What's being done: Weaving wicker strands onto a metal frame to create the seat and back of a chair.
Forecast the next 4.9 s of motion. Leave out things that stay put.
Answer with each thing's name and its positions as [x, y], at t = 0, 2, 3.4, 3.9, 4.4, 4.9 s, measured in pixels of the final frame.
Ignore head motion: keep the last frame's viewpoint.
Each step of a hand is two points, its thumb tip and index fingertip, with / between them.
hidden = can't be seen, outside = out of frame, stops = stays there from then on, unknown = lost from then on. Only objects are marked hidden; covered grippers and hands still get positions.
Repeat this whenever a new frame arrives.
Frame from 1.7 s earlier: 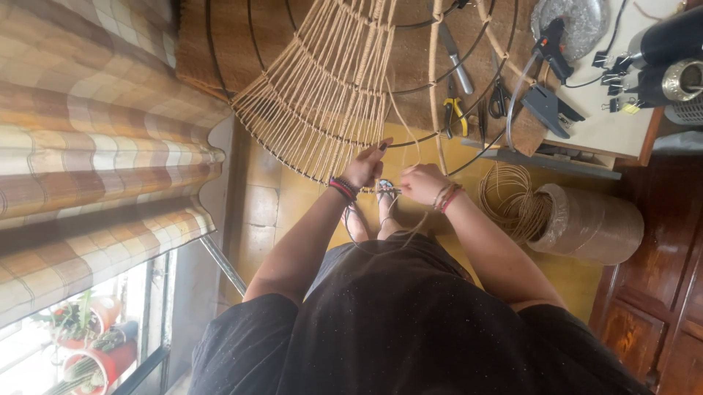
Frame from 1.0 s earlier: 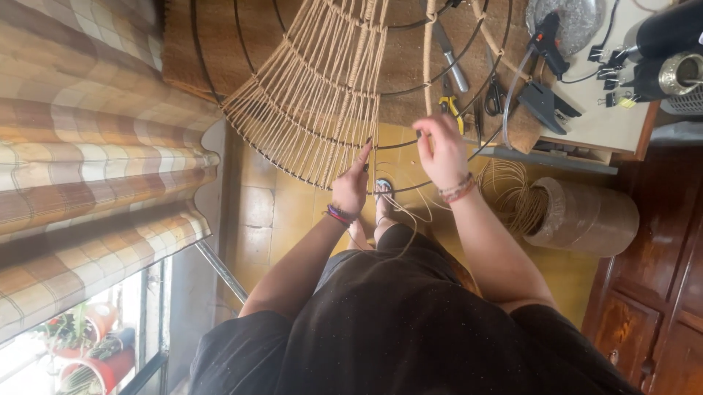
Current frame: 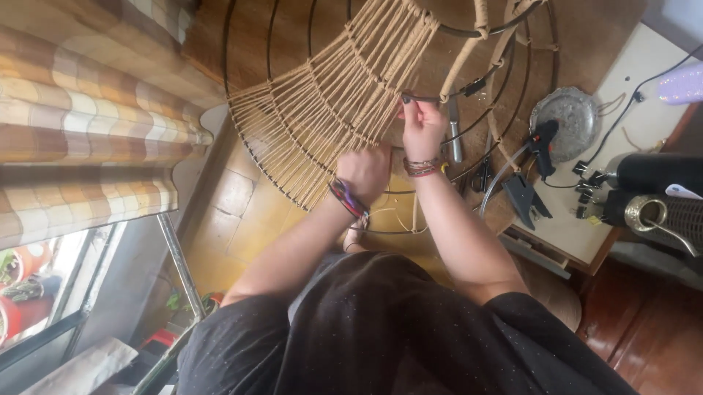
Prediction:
tan wicker strand: [393, 123] [374, 197] [399, 110] [395, 91] [404, 78] [404, 96]
left hand: [381, 160]/[379, 167] [368, 188]/[363, 173] [419, 124]/[419, 136] [401, 29]/[407, 19] outside/[441, 6] outside/[449, 6]
right hand: [408, 99]/[404, 92] [409, 194]/[391, 189] [406, 95]/[398, 94] [429, 55]/[420, 45] [455, 45]/[439, 42] [473, 29]/[448, 53]

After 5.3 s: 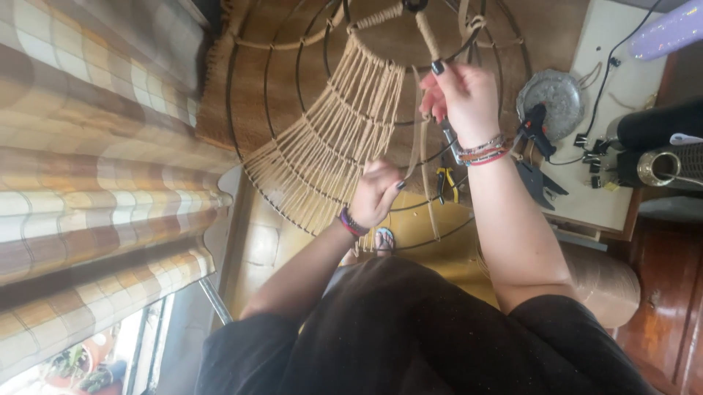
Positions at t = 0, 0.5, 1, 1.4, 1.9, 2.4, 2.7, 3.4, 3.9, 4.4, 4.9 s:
tan wicker strand: [415, 154] [406, 175] [409, 187] [421, 167] [447, 183] [473, 138] [435, 136] [437, 94] [430, 170] [408, 206] [469, 182]
left hand: [398, 175]/[397, 185] [405, 145]/[416, 154] [410, 149]/[419, 158] [404, 157]/[404, 154] [381, 162]/[390, 128] [386, 158]/[399, 121] [403, 143]/[403, 97] [421, 116]/[425, 69] [408, 80]/[433, 72] [402, 138]/[415, 162] [407, 143]/[429, 132]
right hand: [437, 64]/[425, 83] [405, 215]/[405, 216] [425, 213]/[428, 218] [440, 195]/[436, 201] [427, 222]/[431, 227] [413, 161]/[397, 154] [432, 151]/[418, 148] [425, 44]/[424, 50] [450, 195]/[465, 187] [397, 244]/[393, 248] [370, 228]/[373, 242]

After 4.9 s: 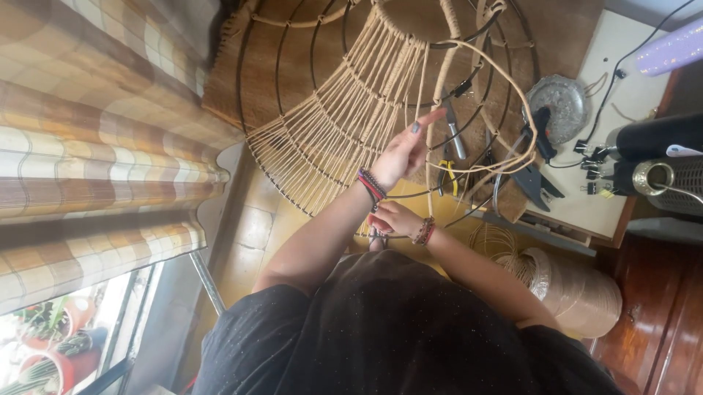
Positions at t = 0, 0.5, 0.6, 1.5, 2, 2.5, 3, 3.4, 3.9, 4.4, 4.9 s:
tan wicker strand: [472, 170] [458, 191] [458, 193] [459, 137] [418, 195] [427, 188] [430, 202] [422, 197] [415, 143] [458, 197] [389, 216]
left hand: [417, 122]/[439, 115] [408, 129]/[423, 131] [404, 128]/[419, 131] [417, 149]/[403, 155] [375, 127]/[390, 136] [399, 130]/[410, 147] [405, 125]/[418, 137] [414, 143]/[417, 161] [392, 143]/[381, 130] [382, 161]/[391, 168] [392, 172]/[393, 195]
right hand: [370, 210]/[371, 225] [496, 78]/[534, 35] [502, 64]/[533, 23] [434, 166]/[421, 148] [436, 218]/[441, 225] [433, 131]/[424, 122] [404, 118]/[414, 102] [420, 107]/[433, 107] [427, 184]/[419, 180] [484, 157]/[466, 154] [405, 233]/[405, 240]

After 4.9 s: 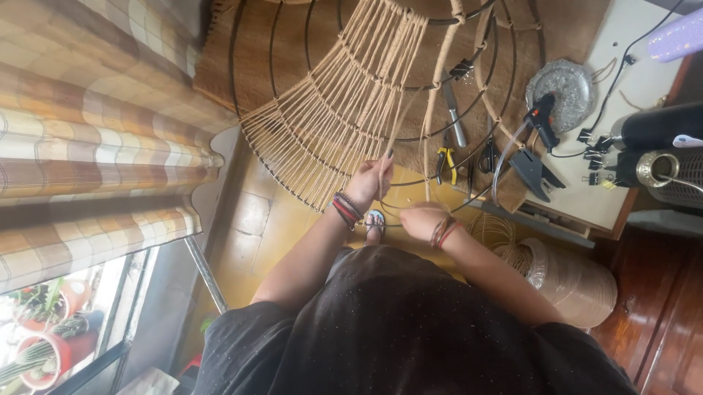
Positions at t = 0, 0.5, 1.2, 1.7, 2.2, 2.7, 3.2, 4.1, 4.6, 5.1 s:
tan wicker strand: [387, 203] [409, 187] [410, 167] [417, 141] [397, 220] [388, 140] [403, 204] [399, 137] [430, 176] [402, 198]
left hand: [390, 157]/[391, 180] [378, 162]/[382, 163] [396, 168]/[383, 172] [398, 172]/[382, 175] [375, 159]/[385, 170] [387, 147]/[390, 152] [383, 147]/[389, 144] [390, 147]/[399, 147] [387, 147]/[398, 147] [382, 205]/[390, 220]
right hand: [403, 220]/[403, 228] [428, 92]/[411, 121] [425, 146]/[410, 141] [424, 166]/[406, 145] [423, 123]/[418, 114] [402, 86]/[404, 89] [430, 138]/[419, 132] [399, 129]/[404, 120] [432, 214]/[426, 206] [403, 254]/[401, 257]

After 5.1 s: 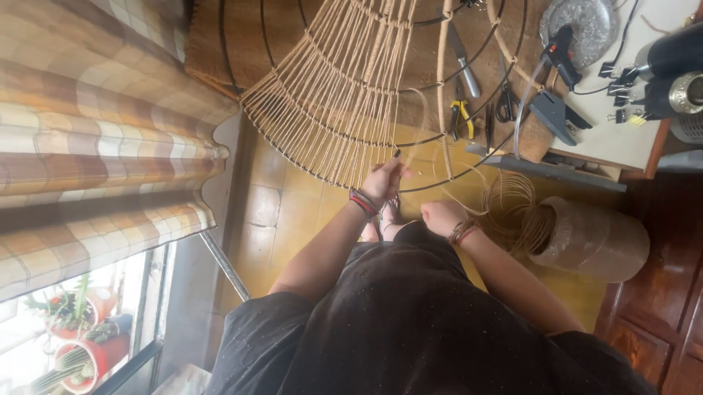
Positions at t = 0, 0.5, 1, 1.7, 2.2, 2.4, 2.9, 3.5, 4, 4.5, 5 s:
tan wicker strand: [417, 148] [399, 233] [433, 171] [419, 168] [394, 150] [396, 141] [429, 199] [404, 189] [397, 212] [405, 221] [402, 225]
left hand: [398, 157]/[408, 172] [393, 153]/[405, 178] [391, 160]/[395, 160] [391, 154]/[392, 151] [395, 157]/[403, 158] [404, 159]/[410, 160] [388, 169]/[395, 166] [392, 198]/[393, 203] [390, 209]/[394, 211] [386, 211]/[398, 214] [383, 206]/[392, 205]
right hand: [425, 208]/[423, 213] [423, 207]/[418, 210] [463, 142]/[449, 139] [443, 169]/[437, 166] [391, 151]/[395, 158] [394, 129]/[393, 132] [459, 161]/[447, 162] [413, 205]/[402, 196] [410, 236]/[405, 234] [415, 241]/[418, 244] [414, 231]/[415, 230]

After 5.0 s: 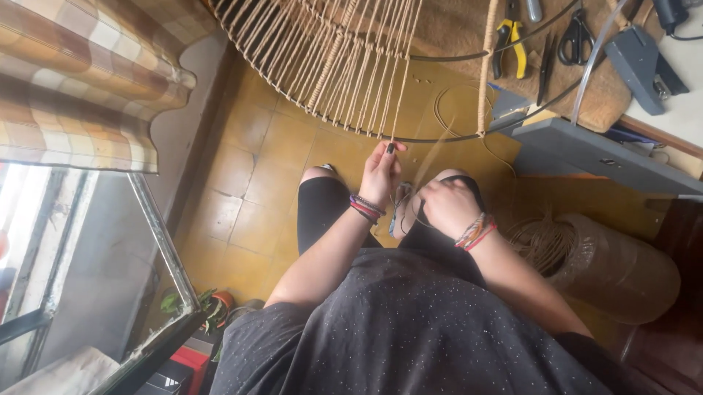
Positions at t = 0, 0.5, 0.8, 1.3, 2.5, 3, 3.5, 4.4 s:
tan wicker strand: [412, 187] [405, 185] [401, 133] [424, 211] [404, 146] [412, 158] [411, 88] [435, 14]
left hand: [390, 147]/[405, 148] [389, 143]/[398, 154] [398, 145]/[401, 148] [389, 164]/[401, 168] [397, 174]/[394, 191] [380, 163]/[389, 175] [381, 92]/[381, 105] [415, 41]/[416, 42]
right hand: [427, 201]/[427, 200] [415, 129]/[412, 132] [403, 116]/[399, 124] [463, 188]/[441, 188] [412, 161]/[409, 150] [440, 215]/[437, 213] [414, 87]/[412, 84] [446, 59]/[444, 60]

